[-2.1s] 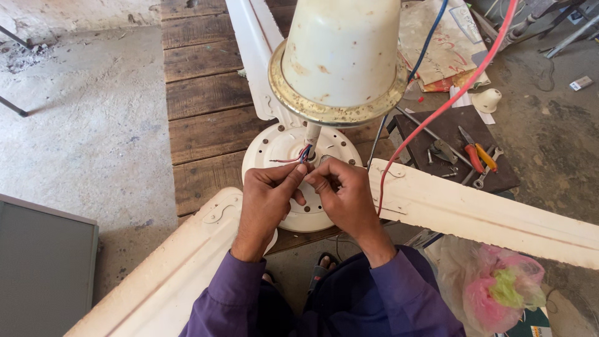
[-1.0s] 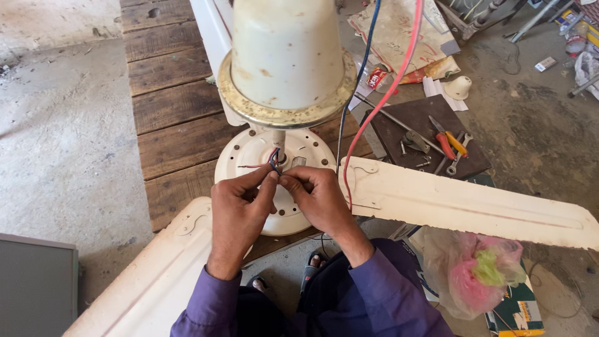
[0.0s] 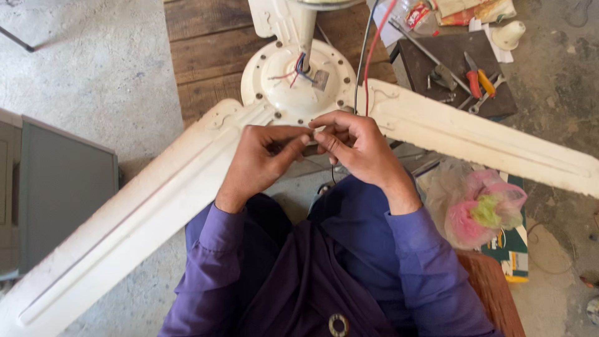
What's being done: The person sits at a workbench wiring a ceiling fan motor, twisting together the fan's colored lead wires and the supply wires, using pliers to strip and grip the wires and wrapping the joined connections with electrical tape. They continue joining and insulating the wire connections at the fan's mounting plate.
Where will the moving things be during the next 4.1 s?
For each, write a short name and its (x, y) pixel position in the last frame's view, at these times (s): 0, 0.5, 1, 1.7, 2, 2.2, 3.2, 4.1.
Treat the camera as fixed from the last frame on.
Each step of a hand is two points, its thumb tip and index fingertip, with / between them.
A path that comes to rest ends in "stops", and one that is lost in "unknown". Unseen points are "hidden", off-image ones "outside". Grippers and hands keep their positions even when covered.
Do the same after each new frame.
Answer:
small roll of yellow electrical tape: (338, 325) hidden hidden (288, 32) (281, 37) (296, 44) (296, 59) (324, 72)
left hand: (307, 143)/(313, 135) (343, 324)/(346, 316) unknown
right hand: (317, 133)/(312, 124) (335, 122)/(328, 123) (321, 111)/(317, 89) (305, 86)/(313, 53) (299, 74)/(305, 54) (312, 70)/(311, 55) (303, 91)/(306, 82) (321, 95)/(312, 100)

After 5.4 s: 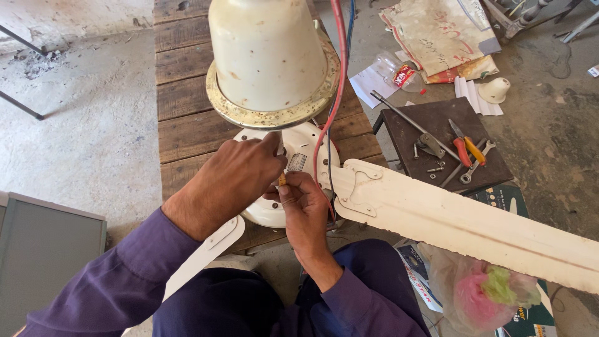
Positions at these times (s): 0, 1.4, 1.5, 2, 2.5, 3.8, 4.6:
small roll of yellow electrical tape: (282, 178) (280, 157) (280, 158) (272, 165) (269, 180) (282, 172) (259, 181)
right hand: (280, 184)/(275, 180) (286, 162)/(291, 157) (285, 162)/(291, 158) (282, 163)/(283, 164) (289, 166)/(270, 165) (285, 166)/(295, 162) (273, 175)/(267, 169)

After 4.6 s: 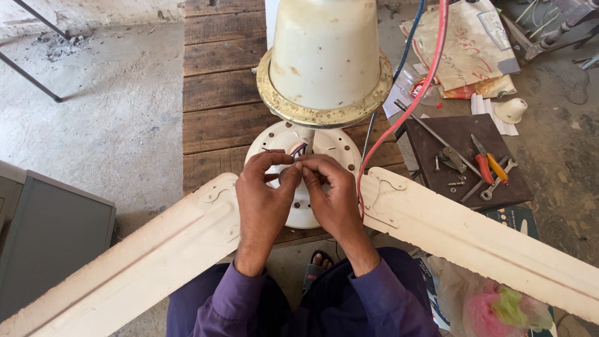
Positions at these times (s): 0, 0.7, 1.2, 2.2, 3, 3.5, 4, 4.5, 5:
small roll of yellow electrical tape: (289, 175) (316, 175) (309, 162) (295, 162) (294, 182) (310, 178) (317, 166) (304, 161) (301, 163)
left hand: (297, 164)/(290, 159) (295, 166)/(289, 165) (295, 169)/(292, 162) (288, 171)/(289, 170) (284, 184)/(296, 193) (297, 176)/(300, 165) (304, 170)/(305, 168) (308, 176)/(297, 158) (297, 177)/(294, 159)
right hand: (302, 171)/(296, 164) (320, 171)/(329, 162) (311, 163)/(316, 153) (304, 159)/(299, 154) (294, 202)/(291, 163) (296, 193)/(303, 155) (321, 169)/(323, 147) (313, 164)/(320, 153) (312, 163)/(310, 157)

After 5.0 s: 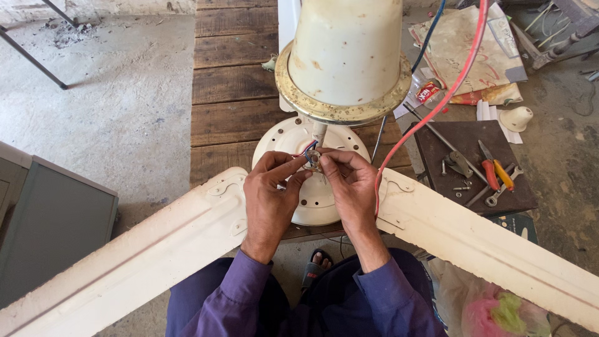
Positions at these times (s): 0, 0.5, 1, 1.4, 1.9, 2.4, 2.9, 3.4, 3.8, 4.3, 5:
small roll of yellow electrical tape: (314, 159) (299, 175) (319, 164) (316, 160) (318, 158) (313, 162) (293, 172) (315, 162) (322, 156) (319, 159) (304, 182)
left hand: (308, 172)/(307, 155) (296, 175)/(290, 175) (313, 170)/(311, 156) (325, 164)/(298, 150) (303, 170)/(303, 151) (309, 171)/(302, 160) (297, 174)/(284, 170) (312, 168)/(305, 162) (324, 165)/(305, 160) (316, 173)/(308, 151) (306, 189)/(298, 182)
right hand: (324, 160)/(322, 154) (311, 178)/(308, 167) (311, 175)/(317, 161) (315, 173)/(321, 148) (327, 159)/(328, 153) (322, 158)/(321, 150) (307, 172)/(310, 161) (311, 170)/(316, 152) (323, 163)/(322, 144) (330, 156)/(329, 153) (321, 159)/(314, 166)

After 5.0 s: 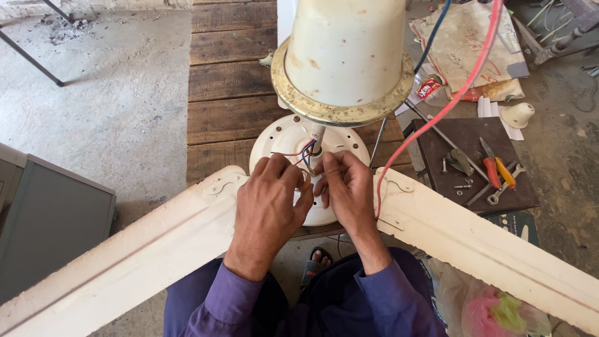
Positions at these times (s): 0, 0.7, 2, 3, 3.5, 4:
small roll of yellow electrical tape: (304, 181) (313, 175) (312, 160) (314, 185) hidden hidden
left hand: (306, 188)/(298, 181) (313, 169)/(302, 161) (300, 162)/(293, 149) (311, 169)/(294, 172) (322, 163)/(322, 180) (320, 166)/(319, 171)
right hand: (322, 158)/(315, 165) (315, 183)/(311, 178) (319, 159)/(317, 155) (318, 173)/(311, 184) (327, 175)/(322, 177) (325, 174)/(327, 194)

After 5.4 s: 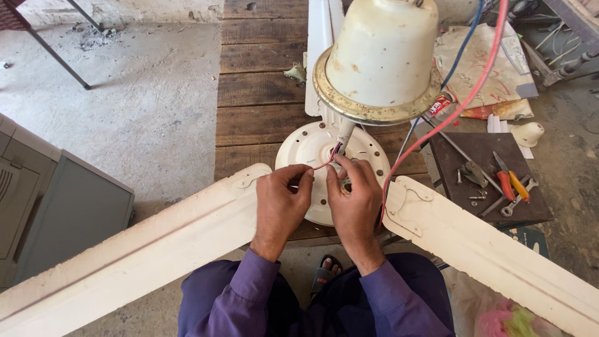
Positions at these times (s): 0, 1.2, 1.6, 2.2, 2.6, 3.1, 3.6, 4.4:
left hand: (310, 172)/(310, 170) (315, 172)/(317, 169) (315, 172)/(317, 166) (314, 171)/(312, 169) (311, 176)/(314, 175) (316, 163)/(321, 162) (318, 166)/(321, 161) (320, 158)/(315, 165)
right hand: (329, 170)/(335, 156) (323, 174)/(327, 166) (321, 175)/(326, 166) (319, 176)/(322, 164) (324, 173)/(326, 164) stops

